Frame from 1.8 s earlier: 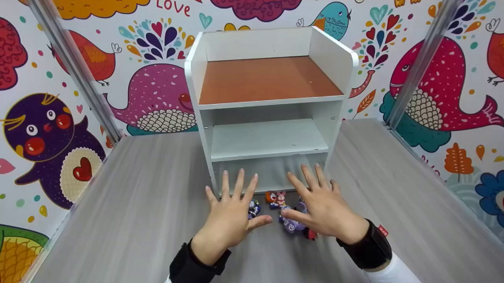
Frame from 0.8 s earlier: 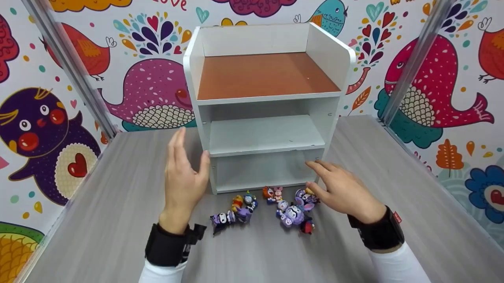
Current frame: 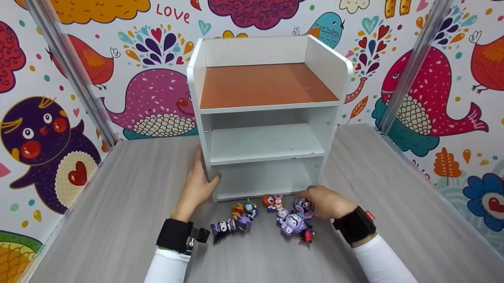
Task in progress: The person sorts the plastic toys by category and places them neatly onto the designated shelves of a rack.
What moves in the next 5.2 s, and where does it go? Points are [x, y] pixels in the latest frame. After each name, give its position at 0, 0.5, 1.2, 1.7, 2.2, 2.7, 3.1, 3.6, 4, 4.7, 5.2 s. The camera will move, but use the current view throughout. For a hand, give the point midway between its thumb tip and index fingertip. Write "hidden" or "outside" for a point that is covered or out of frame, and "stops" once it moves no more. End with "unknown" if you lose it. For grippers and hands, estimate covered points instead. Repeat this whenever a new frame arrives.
black-eared figurine with striped bow: [303, 205] [302, 207] [301, 207] [300, 207] [304, 198] [306, 192] [305, 190] [304, 187] [304, 187] [308, 184] [308, 179]
right hand: [304, 208] [303, 212] [302, 210] [301, 214] [301, 208] [300, 199] [296, 192] [301, 192] [300, 194] [304, 188] [300, 183]

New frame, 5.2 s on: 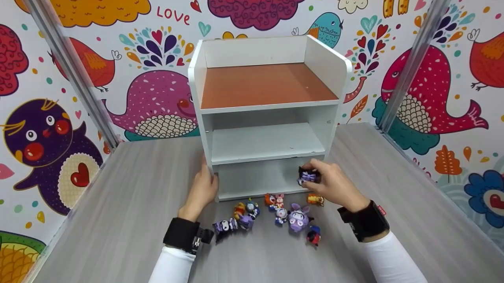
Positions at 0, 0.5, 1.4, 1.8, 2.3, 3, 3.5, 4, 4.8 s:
black-eared figurine with striped bow: [309, 177] [308, 163] [316, 86] [314, 80] stops
right hand: [301, 182] [304, 166] [315, 87] [312, 81] [311, 81] [313, 81] [314, 81] [325, 87] [319, 169]

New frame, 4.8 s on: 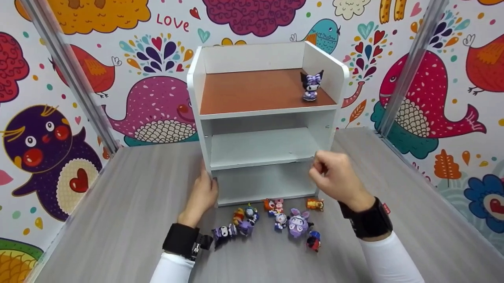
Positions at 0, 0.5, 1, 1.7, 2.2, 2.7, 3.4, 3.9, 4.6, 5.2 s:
large lavender bunny-eared figurine: [297, 225] [297, 225] [296, 226] [295, 228] [295, 228] [295, 220] [295, 219] [291, 218] [291, 217] [289, 213]
right hand: [317, 174] [291, 208] [293, 221] [288, 227] [289, 229] [292, 215] [290, 215] [286, 215] stops

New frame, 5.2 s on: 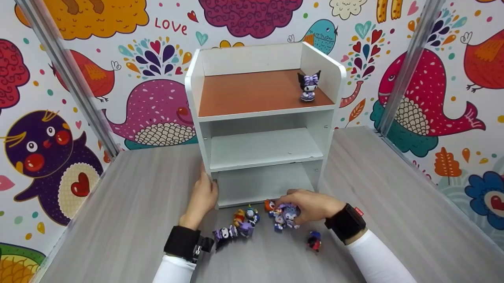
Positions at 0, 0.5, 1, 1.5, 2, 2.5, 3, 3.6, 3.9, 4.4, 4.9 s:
large lavender bunny-eared figurine: [290, 214] [290, 171] [286, 97] [281, 92] [279, 90] stops
right hand: [284, 218] [288, 175] [285, 98] [281, 87] [280, 83] [280, 82] [281, 83] [284, 84] [291, 82] [306, 109] [273, 171]

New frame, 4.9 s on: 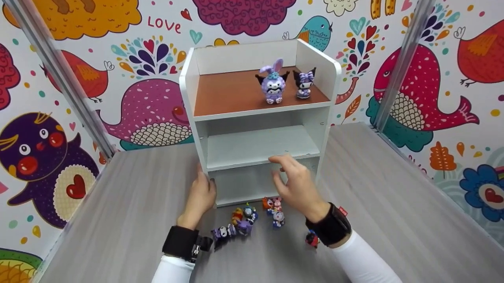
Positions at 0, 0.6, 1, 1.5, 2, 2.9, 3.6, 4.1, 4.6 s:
small gray figurine with purple ears: [243, 227] [243, 227] [243, 229] [244, 231] [245, 232] [247, 228] [251, 160] [248, 98] [243, 100]
right hand: [270, 169] [241, 228] [240, 237] [244, 238] [246, 238] [246, 235] [249, 164] [247, 103] [241, 103]

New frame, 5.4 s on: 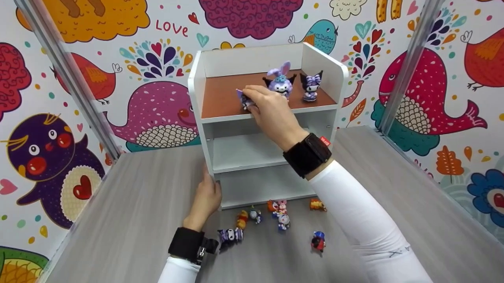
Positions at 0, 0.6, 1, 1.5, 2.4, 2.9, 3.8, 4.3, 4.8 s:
black-eared figurine in purple dress: [231, 237] [231, 237] [231, 237] [231, 237] [227, 238] [232, 240] [238, 216] [244, 189] [237, 113]
right hand: [245, 101] [251, 103] [256, 142] [245, 205] [231, 243] [237, 243] [237, 222] [234, 195] [230, 118]

